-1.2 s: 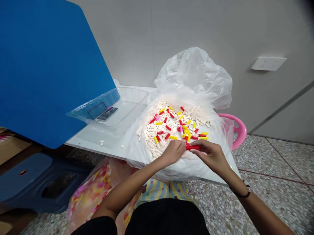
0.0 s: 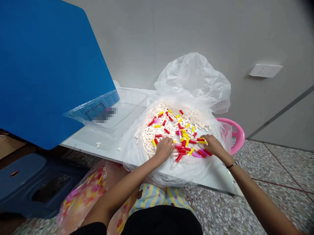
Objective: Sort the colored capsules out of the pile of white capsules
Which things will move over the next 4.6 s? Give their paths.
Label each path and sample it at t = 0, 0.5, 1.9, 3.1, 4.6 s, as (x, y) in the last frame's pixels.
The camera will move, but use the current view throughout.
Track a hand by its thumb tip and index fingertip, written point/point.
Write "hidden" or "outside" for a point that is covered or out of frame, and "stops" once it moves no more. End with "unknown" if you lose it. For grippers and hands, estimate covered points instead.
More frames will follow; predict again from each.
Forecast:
yellow and white capsule: (202, 142) (199, 138) (193, 150) (176, 165) hidden
left hand: (175, 145)/(173, 144) (161, 126)/(162, 123) (170, 133)/(172, 135) (162, 139)/(164, 141) (186, 131)/(186, 130)
right hand: (204, 144)/(200, 139) (199, 139)/(200, 141) (185, 150)/(182, 148) (178, 163)/(175, 153) (206, 149)/(206, 153)

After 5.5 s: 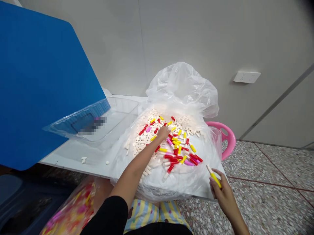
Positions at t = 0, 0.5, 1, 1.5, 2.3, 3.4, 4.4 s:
yellow and white capsule: (214, 178) (204, 162) (189, 177) (186, 186) hidden hidden hidden
yellow and white capsule: (192, 148) (192, 148) (192, 148) (192, 148) (193, 152) (185, 155) (177, 176)
left hand: (170, 130)/(168, 131) (186, 166)/(183, 165) (182, 182)/(177, 178) (178, 191)/(173, 188) (169, 147)/(173, 149) (170, 157)/(172, 167) (167, 165)/(170, 166)
right hand: (210, 178)/(210, 172) (200, 163)/(199, 163) (190, 175)/(193, 190) (188, 190)/(188, 190) (191, 153)/(187, 149) (187, 158)/(185, 151) (180, 180)/(181, 183)

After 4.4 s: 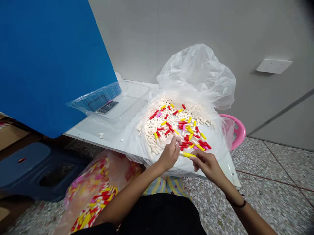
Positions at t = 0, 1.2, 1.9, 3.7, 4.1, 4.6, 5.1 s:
red and white capsule: hidden hidden (198, 136) (215, 165) (212, 122) (207, 132) (191, 153)
left hand: (179, 144)/(181, 146) (173, 123)/(175, 120) (152, 125)/(156, 124) (179, 112)/(177, 113) (183, 128)/(180, 130) (187, 140)/(184, 145) (185, 157)/(181, 154)
right hand: (191, 157)/(191, 160) (190, 134)/(188, 132) (201, 132)/(202, 131) (218, 161)/(217, 157) (208, 122)/(210, 120) (206, 134)/(206, 128) (196, 149)/(198, 159)

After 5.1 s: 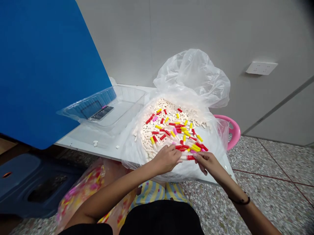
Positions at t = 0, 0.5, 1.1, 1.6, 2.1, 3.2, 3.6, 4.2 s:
red and white capsule: (188, 158) (187, 165) hidden hidden hidden hidden hidden hidden
pink and white capsule: hidden hidden hidden (182, 127) (177, 141) (179, 150) hidden hidden
left hand: (183, 162)/(179, 159) (182, 169)/(179, 168) (155, 135)/(160, 144) (167, 137)/(163, 137) (172, 139)/(170, 139) (172, 142)/(172, 144) (161, 136)/(161, 139) (158, 139)/(160, 141)
right hand: (193, 153)/(195, 163) (192, 164)/(192, 170) (186, 134)/(187, 136) (179, 127)/(182, 124) (180, 144)/(178, 138) (182, 151)/(183, 160) (189, 136)/(190, 137) (184, 137)/(183, 136)

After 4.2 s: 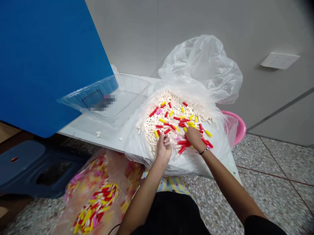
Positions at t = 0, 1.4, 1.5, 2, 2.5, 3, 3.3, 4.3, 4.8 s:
yellow and white capsule: (185, 130) (179, 157) (178, 158) (178, 156) (179, 164) hidden hidden hidden hidden
handful of red, pink and yellow capsules: hidden hidden hidden hidden hidden hidden (195, 137) (151, 183) hidden
left hand: (162, 133)/(164, 135) (162, 133)/(162, 139) (161, 133)/(161, 140) (172, 136)/(169, 137) (169, 140)/(165, 153) (195, 152)/(191, 141) (191, 155)/(189, 144) (125, 187)/(126, 179) (82, 219)/(87, 216)
right hand: (188, 132)/(187, 131) (177, 159)/(177, 158) (177, 162)/(178, 157) (182, 158)/(181, 164) (180, 166)/(183, 175) (196, 144)/(197, 139) (194, 139)/(199, 135) (142, 183)/(138, 174) unknown

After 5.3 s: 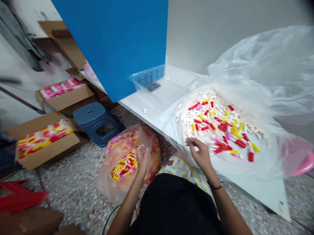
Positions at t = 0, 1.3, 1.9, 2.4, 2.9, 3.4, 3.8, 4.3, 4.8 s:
handful of red and yellow capsules: hidden (243, 125) (195, 137) hidden hidden hidden hidden hidden hidden
small bunch of red and white capsules: hidden (207, 118) (161, 143) hidden hidden hidden hidden hidden hidden
handful of red, yellow and white capsules: hidden hidden hidden hidden (215, 140) (209, 144) (217, 144) (256, 139) (261, 159)
left hand: (147, 149)/(144, 146) (206, 121)/(208, 121) (165, 146)/(165, 141) unknown
right hand: (190, 143)/(187, 141) (235, 126)/(235, 129) (192, 137)/(190, 137) (151, 147)/(149, 143) (215, 147)/(211, 138) (211, 147)/(211, 142) (216, 144)/(215, 140) (253, 134)/(257, 133) (260, 146)/(263, 148)

